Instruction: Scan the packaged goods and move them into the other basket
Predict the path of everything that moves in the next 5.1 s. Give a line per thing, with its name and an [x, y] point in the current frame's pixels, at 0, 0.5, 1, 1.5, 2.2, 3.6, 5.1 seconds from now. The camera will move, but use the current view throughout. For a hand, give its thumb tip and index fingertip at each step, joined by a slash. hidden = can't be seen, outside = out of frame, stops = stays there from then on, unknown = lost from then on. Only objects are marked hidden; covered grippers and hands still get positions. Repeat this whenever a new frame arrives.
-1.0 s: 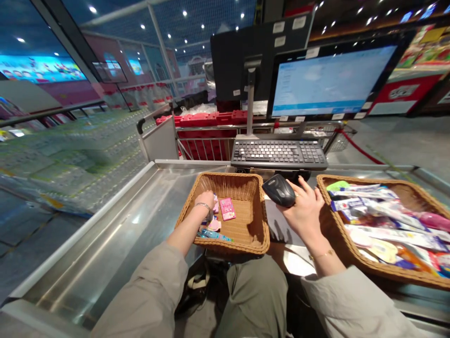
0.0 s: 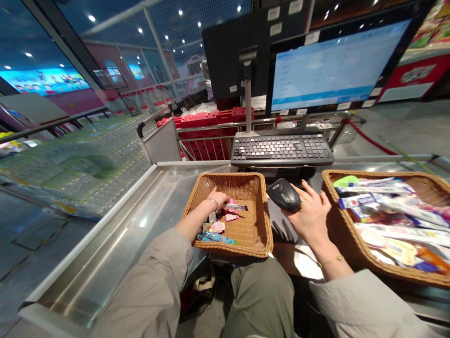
black handheld barcode scanner: [283, 195] [288, 195] [290, 194] [291, 195] [287, 196] [287, 199] [373, 198]
long white and blue packet: [236, 207] [238, 207] [236, 204] [241, 196] [245, 180] [257, 175] [300, 166]
left hand: [226, 209]/[225, 207] [235, 215]/[230, 208] [231, 209]/[231, 206] [235, 199]/[234, 197] [240, 184]/[241, 178] [247, 180]/[249, 172] [294, 172]/[295, 162]
right hand: [284, 203]/[286, 194] [289, 203]/[290, 193] [292, 204]/[292, 194] [294, 204]/[294, 195] [293, 206]/[290, 198] [293, 207]/[290, 197] [367, 208]/[377, 196]

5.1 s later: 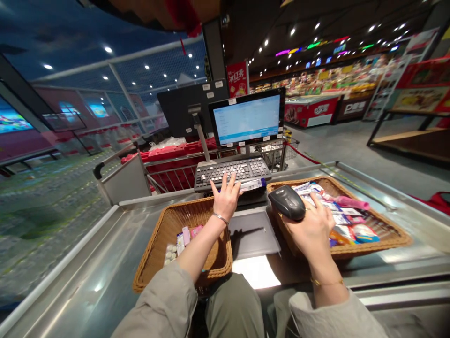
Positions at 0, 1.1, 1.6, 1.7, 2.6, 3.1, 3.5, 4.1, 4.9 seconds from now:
black handheld barcode scanner: [287, 202] [349, 205] [307, 202] [291, 202] [245, 214] [248, 213] stops
long white and blue packet: [250, 185] [306, 194] stops
flat pink patterned package: [196, 231] [196, 231] [196, 231] [196, 231] [196, 231] [196, 231] [197, 232] [213, 232] [208, 209]
left hand: [241, 192]/[241, 184] [306, 188]/[306, 175] [251, 204]/[250, 192] [237, 209]/[237, 197] [199, 242]/[194, 239] [217, 258]/[210, 240] [213, 242]/[204, 241] [212, 249]/[207, 233] [201, 216]/[204, 204]
right hand: [284, 211]/[289, 200] [337, 211]/[351, 206] [300, 209]/[308, 203] [285, 211]/[292, 205] [244, 223]/[246, 215] [247, 223]/[249, 216] [249, 223]/[252, 217] stops

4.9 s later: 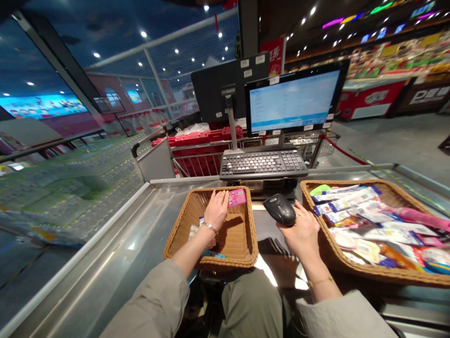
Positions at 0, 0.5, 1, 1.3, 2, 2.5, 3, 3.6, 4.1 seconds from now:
black handheld barcode scanner: [280, 209] [277, 210] [277, 210] [277, 210] [280, 211] [308, 208] [360, 212] [416, 224] [437, 230]
flat pink patterned package: [236, 197] [243, 192] [250, 192] [252, 192] [255, 190] [271, 186] [309, 182] [361, 184] [385, 214]
left hand: [225, 203]/[229, 192] [229, 200]/[236, 188] [237, 199]/[243, 187] [238, 198]/[244, 187] [241, 198]/[247, 185] [256, 194]/[261, 181] [289, 189]/[295, 176] [332, 192]/[343, 176] [365, 199]/[367, 177]
right hand: [281, 220]/[282, 210] [278, 220]/[279, 209] [279, 220]/[280, 209] [279, 219]/[280, 210] [282, 220]/[283, 211] [307, 220]/[311, 211] [351, 220]/[363, 215] [392, 228]/[421, 227] [409, 231]/[449, 230]

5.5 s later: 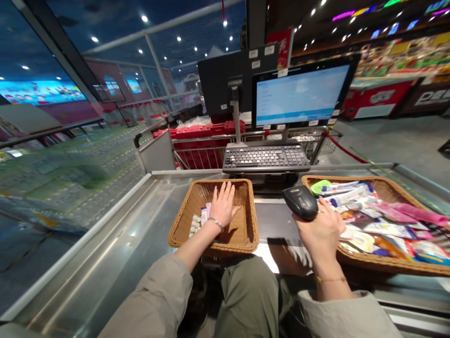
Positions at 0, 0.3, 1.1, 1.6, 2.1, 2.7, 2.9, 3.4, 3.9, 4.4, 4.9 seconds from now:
black handheld barcode scanner: [300, 202] [294, 202] [290, 204] [292, 204] [293, 204] [292, 204] [289, 204] [287, 205] [285, 205] stops
small white and yellow packet: hidden hidden hidden [228, 220] [228, 220] [233, 203] [235, 196] [251, 185] [265, 184] stops
left hand: [239, 205]/[234, 187] [218, 207]/[216, 190] [213, 234]/[214, 234] [228, 225]/[229, 218] [221, 220]/[223, 218] [224, 204]/[230, 199] [223, 199]/[231, 191] [238, 190]/[246, 181] [251, 191]/[258, 179] stops
right hand: [297, 212]/[303, 207] [291, 212]/[298, 207] [288, 213]/[294, 208] [291, 214]/[296, 208] [291, 214]/[297, 207] [292, 214]/[295, 207] [290, 214]/[293, 206] [289, 213]/[290, 203] [287, 214]/[289, 205] stops

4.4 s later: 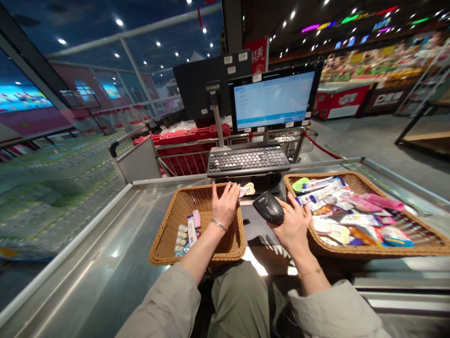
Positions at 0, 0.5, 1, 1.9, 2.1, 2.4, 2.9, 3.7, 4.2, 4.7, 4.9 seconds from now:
black handheld barcode scanner: [268, 208] [267, 209] [271, 208] [311, 202] [332, 202] [359, 206] [387, 211] [339, 203] [288, 204] [280, 204] [279, 205]
small white and yellow packet: [247, 190] [247, 189] [248, 190] [270, 182] [284, 181] [307, 182] [333, 183] [333, 191] [332, 196] stops
left hand: [237, 197]/[242, 185] [238, 198]/[241, 185] [239, 198]/[242, 185] [261, 191]/[263, 177] [276, 191]/[278, 176] [295, 190]/[299, 177] [316, 189]/[324, 178] [252, 203]/[256, 191] [204, 206]/[205, 197] [205, 225]/[199, 222] [206, 227]/[198, 225]
right hand: [270, 216]/[271, 206] [270, 216]/[271, 207] [273, 215]/[275, 206] [307, 212]/[315, 201] [323, 210]/[339, 200] [345, 211]/[366, 205] [363, 215]/[389, 212] [323, 209]/[344, 202] [282, 212]/[292, 203] [276, 214]/[283, 206] [275, 214]/[282, 205]

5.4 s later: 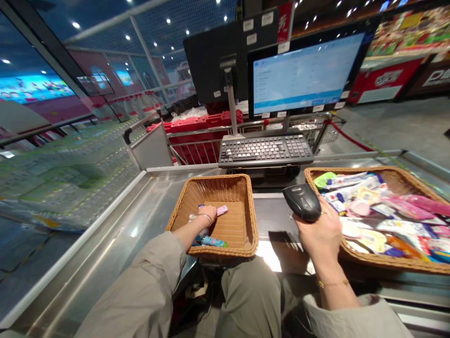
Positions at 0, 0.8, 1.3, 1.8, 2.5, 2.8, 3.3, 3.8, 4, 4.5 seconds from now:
black handheld barcode scanner: [302, 202] [295, 202] [285, 204] [280, 207] [280, 208] [279, 209] [280, 209] [287, 208] [292, 208] [313, 206]
small light pink box: [221, 210] [234, 192] [243, 182] [250, 185] [252, 186] [252, 186] [252, 186] [254, 187] [255, 186] [273, 179]
left hand: [218, 218]/[215, 212] [221, 194]/[229, 188] [231, 188]/[238, 179] [238, 192]/[245, 182] [240, 192]/[247, 183] [240, 192]/[246, 183] [240, 193]/[247, 182] [242, 192]/[248, 183] [243, 192]/[249, 183] [262, 187]/[267, 177]
right hand: [297, 212]/[305, 202] [293, 213]/[298, 202] [287, 214]/[288, 201] [283, 215]/[283, 203] [286, 217]/[283, 205] [287, 217]/[282, 207] [284, 216]/[283, 207] [290, 215]/[291, 206] [295, 216]/[296, 206] [313, 215]/[317, 206]

